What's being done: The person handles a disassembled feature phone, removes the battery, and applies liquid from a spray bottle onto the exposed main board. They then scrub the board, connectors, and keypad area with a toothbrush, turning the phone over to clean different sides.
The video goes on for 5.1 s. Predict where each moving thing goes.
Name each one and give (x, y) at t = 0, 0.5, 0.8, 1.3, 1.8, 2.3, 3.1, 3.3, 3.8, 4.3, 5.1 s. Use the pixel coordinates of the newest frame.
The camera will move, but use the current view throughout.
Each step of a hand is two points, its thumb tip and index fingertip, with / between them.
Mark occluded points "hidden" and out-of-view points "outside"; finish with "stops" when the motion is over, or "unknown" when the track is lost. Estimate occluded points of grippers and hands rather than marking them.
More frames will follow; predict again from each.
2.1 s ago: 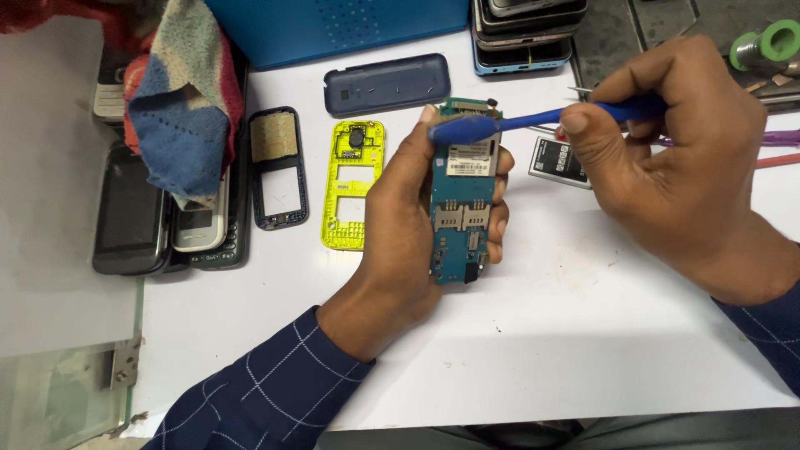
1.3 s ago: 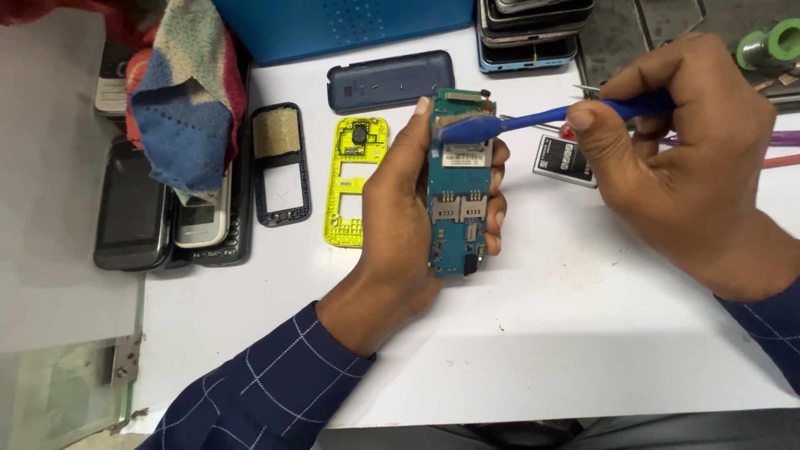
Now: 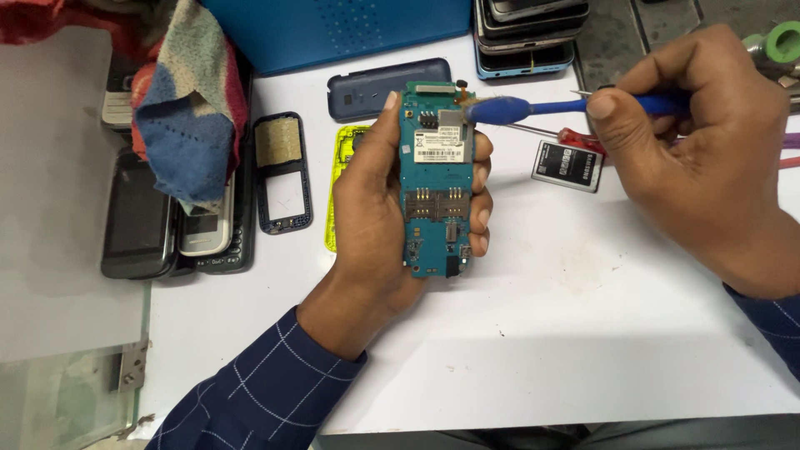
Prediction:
feature phone circuit board with screen and keypad: (438, 180) (473, 200) (469, 194) (477, 196) (498, 212) (500, 216) (518, 120) (499, 139) (463, 170) (429, 161) (447, 175)
blue toothbrush: (585, 106) (569, 115) (613, 83) (592, 109) (663, 36) (663, 132) (728, 67) (709, 84) (630, 86) (601, 134) (563, 179)
left hand: (385, 99)/(481, 133) (426, 121)/(516, 173) (427, 116)/(516, 168) (473, 148)/(508, 174) (555, 229)/(504, 180) (542, 238)/(509, 181) (507, 149)/(458, 78) (464, 118)/(489, 83) (378, 60)/(478, 115) (320, 48)/(447, 111) (372, 66)/(461, 140)
right hand: (594, 104)/(638, 95) (584, 107)/(624, 102) (630, 67)/(652, 88) (609, 94)/(637, 103) (693, 28)/(692, 63) (572, 162)/(566, 143) (596, 113)/(590, 143) (577, 130)/(565, 157) (617, 129)/(613, 106) (598, 148)/(647, 104) (567, 200)/(612, 155)

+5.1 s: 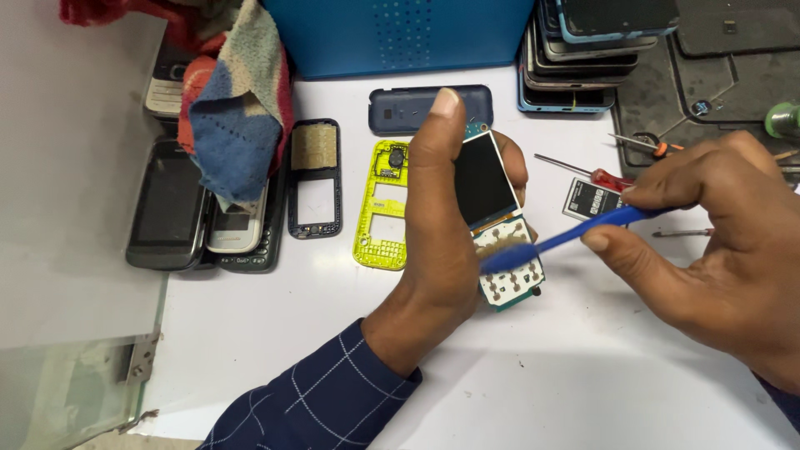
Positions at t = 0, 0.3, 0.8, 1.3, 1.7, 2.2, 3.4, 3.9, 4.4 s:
blue toothbrush: (592, 225) (585, 255) (605, 207) (580, 255) (596, 237) (617, 211) (617, 196) (584, 213) (610, 198)
left hand: (436, 103)/(507, 181) (426, 96)/(502, 180) (447, 101)/(511, 185) (424, 93)/(503, 182) (420, 93)/(498, 181) (422, 83)/(502, 180) (421, 100)/(502, 184) (447, 108)/(516, 182) (428, 98)/(505, 179)
right hand: (594, 247)/(644, 209) (588, 271)/(638, 231) (604, 227)/(667, 190) (584, 274)/(632, 226) (599, 250)/(659, 208) (617, 221)/(688, 182) (617, 211)/(692, 177) (585, 223)/(651, 194) (606, 217)/(680, 186)

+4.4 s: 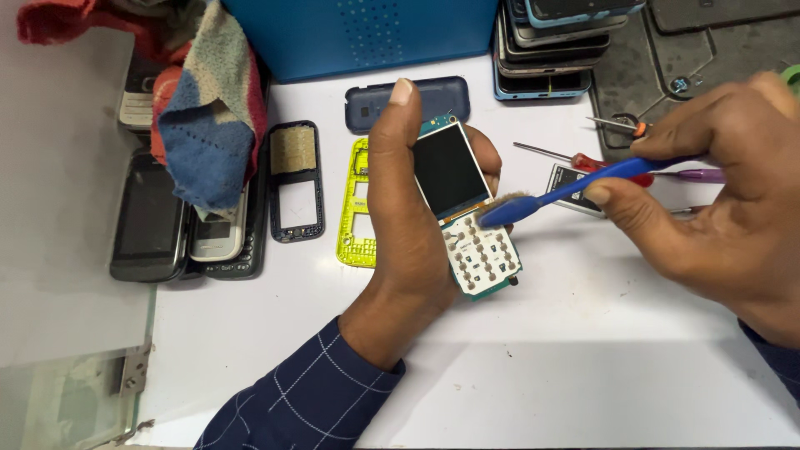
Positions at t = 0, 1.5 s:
blue toothbrush: (590, 180) (568, 190)
left hand: (391, 90)/(478, 167) (410, 127)/(477, 180)
right hand: (588, 199)/(657, 163) (561, 206)/(617, 177)

